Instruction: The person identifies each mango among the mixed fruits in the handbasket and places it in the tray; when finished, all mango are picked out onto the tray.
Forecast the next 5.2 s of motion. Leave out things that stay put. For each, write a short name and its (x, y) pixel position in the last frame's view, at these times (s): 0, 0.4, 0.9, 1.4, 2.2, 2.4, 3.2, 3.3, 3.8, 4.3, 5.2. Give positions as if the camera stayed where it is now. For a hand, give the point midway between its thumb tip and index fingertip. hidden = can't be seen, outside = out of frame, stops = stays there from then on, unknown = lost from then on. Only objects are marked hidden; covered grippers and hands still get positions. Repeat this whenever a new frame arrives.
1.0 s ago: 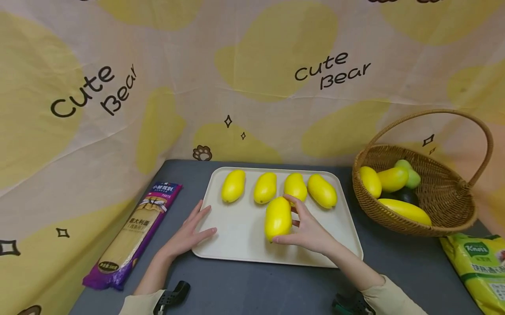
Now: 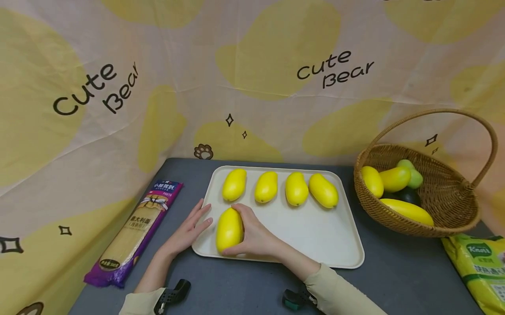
yellow mango: (408, 213) (408, 213) (408, 213) (408, 213) (408, 213) (408, 213) (408, 213) (408, 213) (407, 212) (407, 204) (346, 196)
right hand: (224, 228) (220, 229) (219, 230) (217, 230) (231, 223) (247, 222) (375, 185) (383, 184) (392, 209) (394, 200) (340, 188)

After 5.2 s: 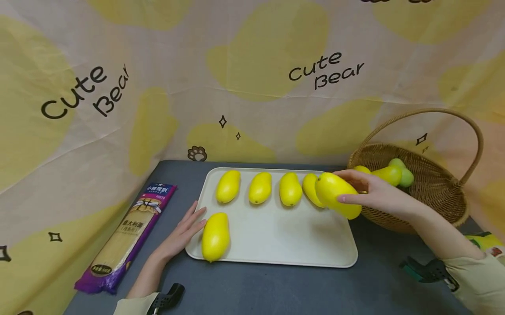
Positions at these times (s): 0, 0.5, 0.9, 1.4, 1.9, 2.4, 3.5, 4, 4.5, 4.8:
yellow mango: (339, 195) (291, 222) (270, 232) (258, 233) (256, 236) stops
right hand: (333, 187) (283, 217) (264, 226) (252, 221) (250, 221) (247, 221) (273, 209) (314, 195) (363, 170) (384, 168)

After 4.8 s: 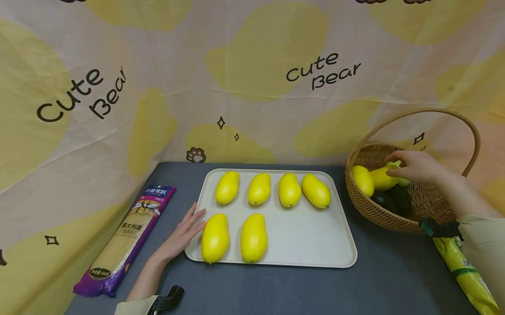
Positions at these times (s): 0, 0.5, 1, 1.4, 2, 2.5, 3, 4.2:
yellow mango: (384, 178) (384, 177) (391, 175) (394, 167) (341, 208) (304, 234) (294, 236) (287, 238)
right hand: (382, 167) (382, 175) (391, 169) (403, 163) (348, 194) (303, 216) (292, 218) (278, 222)

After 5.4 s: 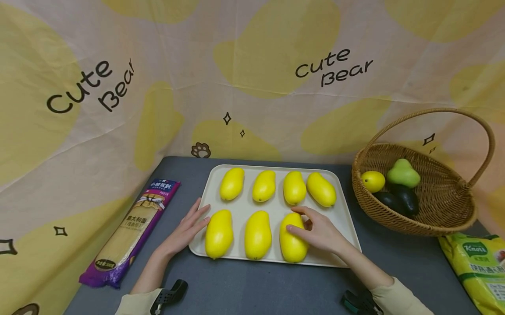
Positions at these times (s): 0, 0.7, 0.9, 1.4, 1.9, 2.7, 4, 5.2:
yellow mango: (373, 181) (373, 181) (373, 181) (373, 181) (372, 181) (370, 179) (379, 173) (385, 180)
right hand: (287, 219) (324, 203) (342, 191) (370, 175) (382, 177) (373, 173) (375, 170) (385, 179)

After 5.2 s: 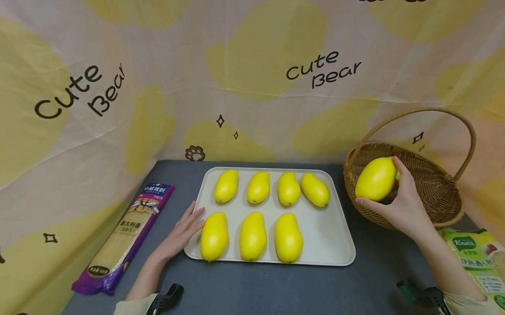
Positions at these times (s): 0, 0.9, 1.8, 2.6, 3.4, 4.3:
yellow mango: (376, 179) (328, 221) (325, 236) stops
right hand: (376, 178) (325, 220) (321, 234) stops

